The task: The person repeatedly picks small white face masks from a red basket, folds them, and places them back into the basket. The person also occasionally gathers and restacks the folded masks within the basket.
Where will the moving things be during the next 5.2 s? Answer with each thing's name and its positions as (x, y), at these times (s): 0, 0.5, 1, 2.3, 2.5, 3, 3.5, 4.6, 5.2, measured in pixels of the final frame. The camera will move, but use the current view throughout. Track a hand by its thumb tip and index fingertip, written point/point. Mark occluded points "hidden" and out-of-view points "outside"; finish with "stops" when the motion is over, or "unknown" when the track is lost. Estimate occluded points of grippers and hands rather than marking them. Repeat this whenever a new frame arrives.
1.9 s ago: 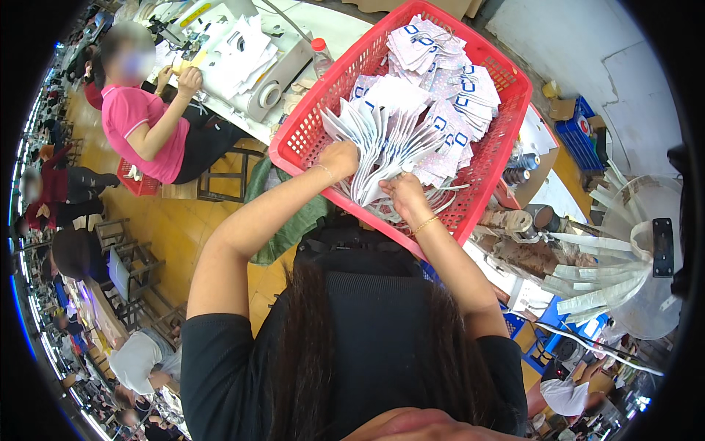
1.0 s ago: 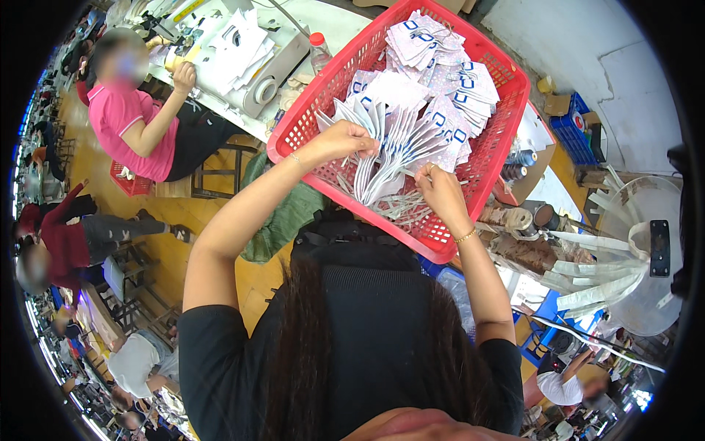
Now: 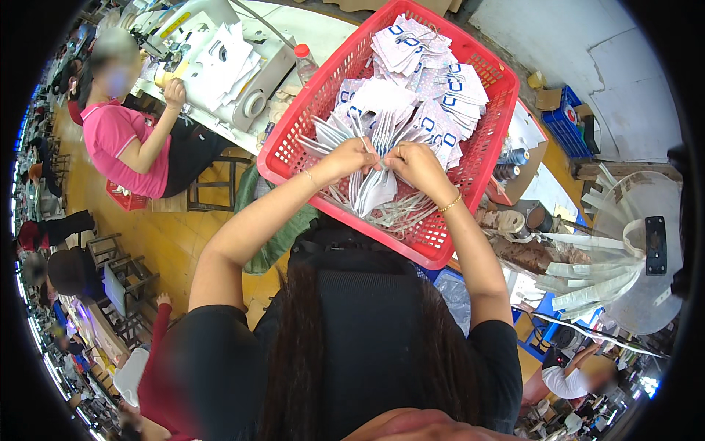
fanned bundle of white and pink fabric pieces: (372, 157) (368, 158) (368, 157) (370, 155) (369, 156) (370, 154) (367, 153) (371, 136) (488, 344)
left hand: (380, 158)/(377, 163) (370, 162)/(372, 157) (365, 160)/(363, 157) (374, 165)/(370, 158) (369, 165)/(368, 162) (369, 159)/(365, 158) (368, 157)/(364, 154) (291, 117)/(300, 126) (410, 65)/(427, 78)
right hand: (387, 162)/(389, 163) (391, 150)/(376, 140) (386, 154)/(386, 150) (377, 157)/(381, 161) (384, 152)/(380, 146) (381, 163)/(381, 161) (378, 154)/(375, 149) (427, 163)/(427, 155) (499, 384)/(499, 384)

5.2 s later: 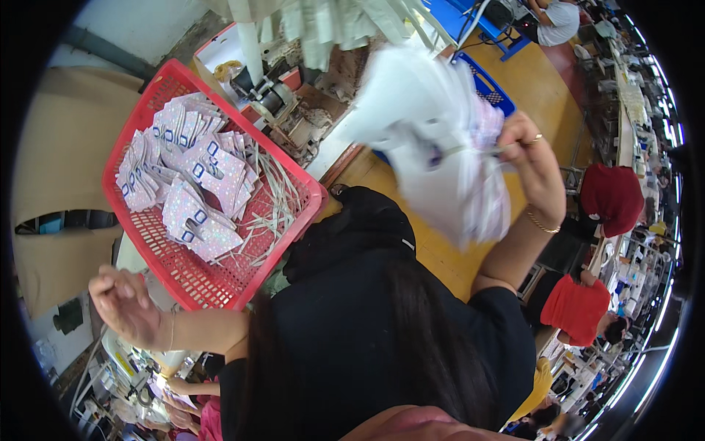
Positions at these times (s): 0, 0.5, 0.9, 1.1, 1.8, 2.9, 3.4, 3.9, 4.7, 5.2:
fanned bundle of white and pink fabric pieces: (438, 149) (378, 142) stops
stack of pink and white pieces with blue squares: (198, 218) (198, 218) (197, 212) (198, 210) (188, 215) (184, 235) (184, 239) (189, 238) (195, 235) (178, 233)
left hand: (103, 303)/(109, 278) (128, 266)/(136, 260) (223, 202)/(211, 213) (218, 200)/(201, 207) (196, 224)/(177, 231) (191, 239)/(173, 237) (195, 238)/(175, 240) (188, 243)/(178, 236) (183, 248)/(189, 232) (185, 239)/(181, 241)
right hand: (503, 148)/(503, 149) (454, 115)/(450, 102) (282, 198)/(267, 184) (278, 216)/(259, 205) (241, 199)/(229, 199) (184, 212)/(173, 213) (190, 219)/(190, 211) (194, 232)/(183, 219) (189, 234)/(174, 233) (191, 238)/(166, 210)

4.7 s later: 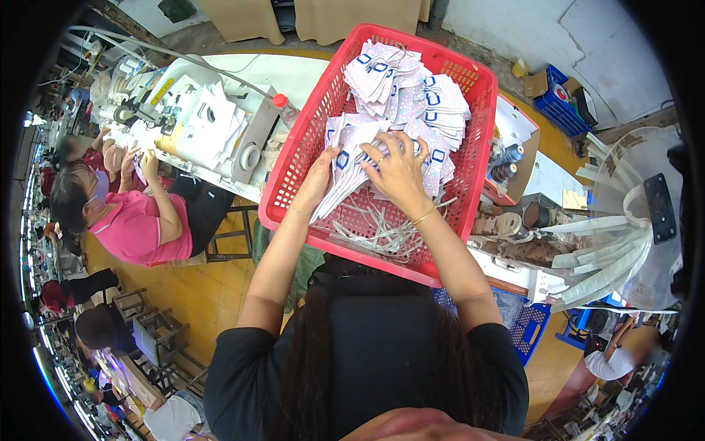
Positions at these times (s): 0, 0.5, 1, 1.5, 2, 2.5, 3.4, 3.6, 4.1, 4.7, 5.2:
stack of pink and white pieces with blue squares: (351, 158) (351, 139) (465, 108) (408, 115) (392, 130) (342, 180) (322, 153) (320, 152) (323, 154) (335, 164) (316, 171)
stack of pink and white pieces with blue squares: (432, 163) (432, 163) (432, 163) (432, 163) (432, 163) (432, 163) (432, 163) (432, 163) (400, 166) (343, 159) (389, 167)
small pink and white fabric piece: hidden hidden (341, 119) (363, 132) (363, 132) hidden hidden hidden hidden hidden hidden
left hand: (335, 148)/(346, 147) (354, 154)/(339, 142) (353, 122)/(337, 123) (355, 127)/(350, 123) (332, 129)/(359, 130) (377, 182)/(379, 150) (354, 150)/(348, 146) (357, 153)/(352, 147) (359, 154)/(357, 148) (382, 172)/(380, 135) (352, 176)/(368, 154)
right hand: (366, 161)/(362, 144) (360, 163)/(380, 127) (453, 130)/(483, 111) (414, 135)/(440, 106) (413, 137)/(416, 114) (371, 177)/(381, 151) (393, 152)/(404, 124) (404, 156)/(411, 125) (443, 169)/(473, 146) (445, 175)/(466, 134) (444, 187)/(452, 152)

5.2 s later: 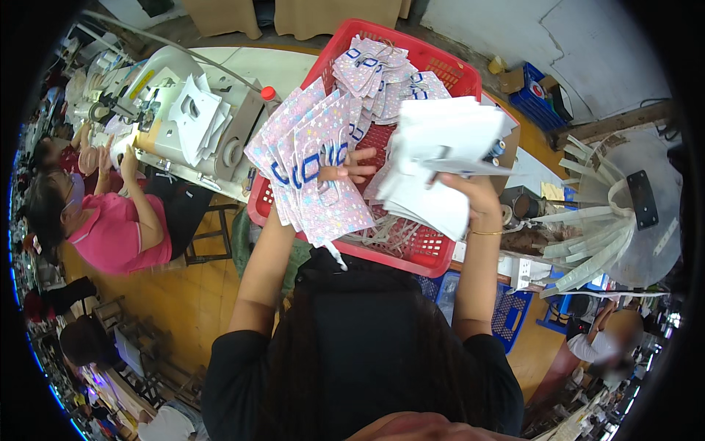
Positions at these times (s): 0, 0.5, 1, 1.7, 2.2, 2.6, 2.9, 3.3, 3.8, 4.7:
stack of pink and white pieces with blue squares: (311, 165) (329, 177) (324, 174) (318, 174) (322, 182) (318, 181) (320, 181) (323, 177) (322, 178) (291, 158)
stack of pink and white pieces with blue squares: (441, 163) (391, 165) (365, 154) (350, 161) (358, 163) (344, 162) (349, 163) (353, 160) (347, 163) hidden
left hand: (348, 170)/(362, 148) (353, 171)/(368, 152) (344, 168)/(362, 151) (336, 164)/(357, 149) (318, 162)/(342, 145) (312, 161)/(337, 145) (310, 162)/(336, 145) (308, 163)/(334, 147) (307, 159)/(335, 143) (275, 157)/(301, 136)
right hand: (439, 181)/(444, 148) (387, 185)/(382, 161) (375, 168)/(387, 162) (411, 150)/(405, 149) (375, 178)/(383, 191) (385, 172)/(398, 143) (383, 174)/(373, 159) (367, 178)/(395, 173) (393, 167)/(370, 151) (389, 152)/(406, 157)

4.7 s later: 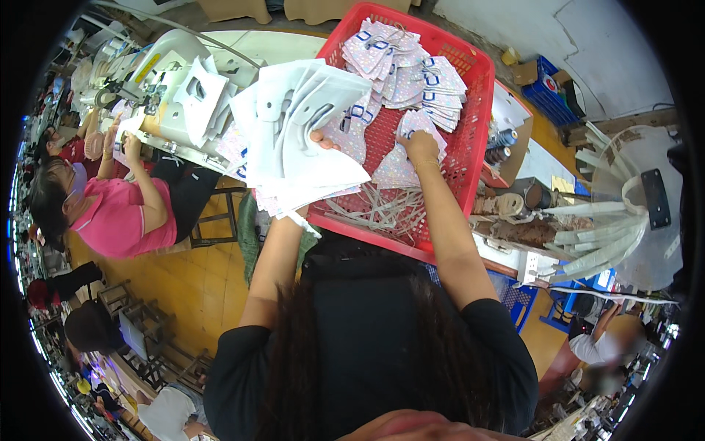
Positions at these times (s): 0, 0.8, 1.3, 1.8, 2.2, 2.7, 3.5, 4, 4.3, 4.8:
stack of pink and white pieces with blue squares: (297, 138) (293, 138) (314, 156) (320, 149) (316, 150) (324, 145) (346, 141) (366, 154) (366, 159) (373, 116)
thin stack of white-backed slotted pieces: (419, 138) (456, 116) (364, 163) hidden hidden hidden hidden hidden hidden hidden
left hand: (281, 136)/(307, 116) (279, 135)/(313, 109) (286, 136)/(317, 114) (307, 128)/(334, 112) (311, 132)/(335, 121) (327, 149)/(345, 143) (347, 141)/(362, 140) (350, 140)/(378, 154) (371, 150)/(403, 176) (389, 135)/(419, 158)
right hand: (399, 136)/(416, 142) (455, 109)/(456, 93) (353, 153)/(380, 129) (363, 180)/(363, 164) (587, 171)/(585, 173) (367, 155)/(363, 151) (384, 152)/(391, 140) (386, 160)/(378, 147) (389, 203)/(382, 152) (398, 127)/(395, 115)

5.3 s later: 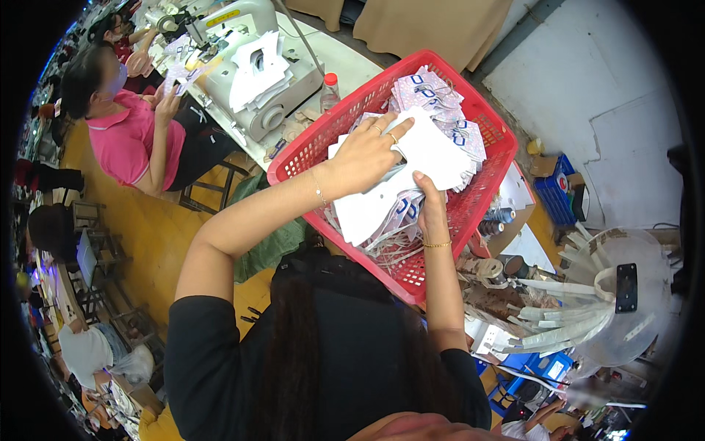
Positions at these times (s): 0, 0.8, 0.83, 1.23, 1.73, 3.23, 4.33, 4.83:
stack of pink and white pieces with blue squares: (397, 171) (358, 200) (357, 200) (362, 197) (359, 196) (364, 193) (373, 201) (377, 204)
left hand: (393, 163)/(395, 156) (344, 182)/(342, 178) (342, 181)/(340, 177) (348, 185)/(344, 183) (363, 162)/(346, 162) (358, 162)/(356, 162) (385, 176)/(384, 183) (378, 189)/(386, 186)
right hand: (417, 175)/(417, 159) (367, 177)/(369, 174) (367, 180)/(369, 177) (385, 197)/(384, 187) (381, 195)/(382, 195) (392, 175)/(387, 181) (391, 187)/(395, 185) (389, 182)/(379, 166)

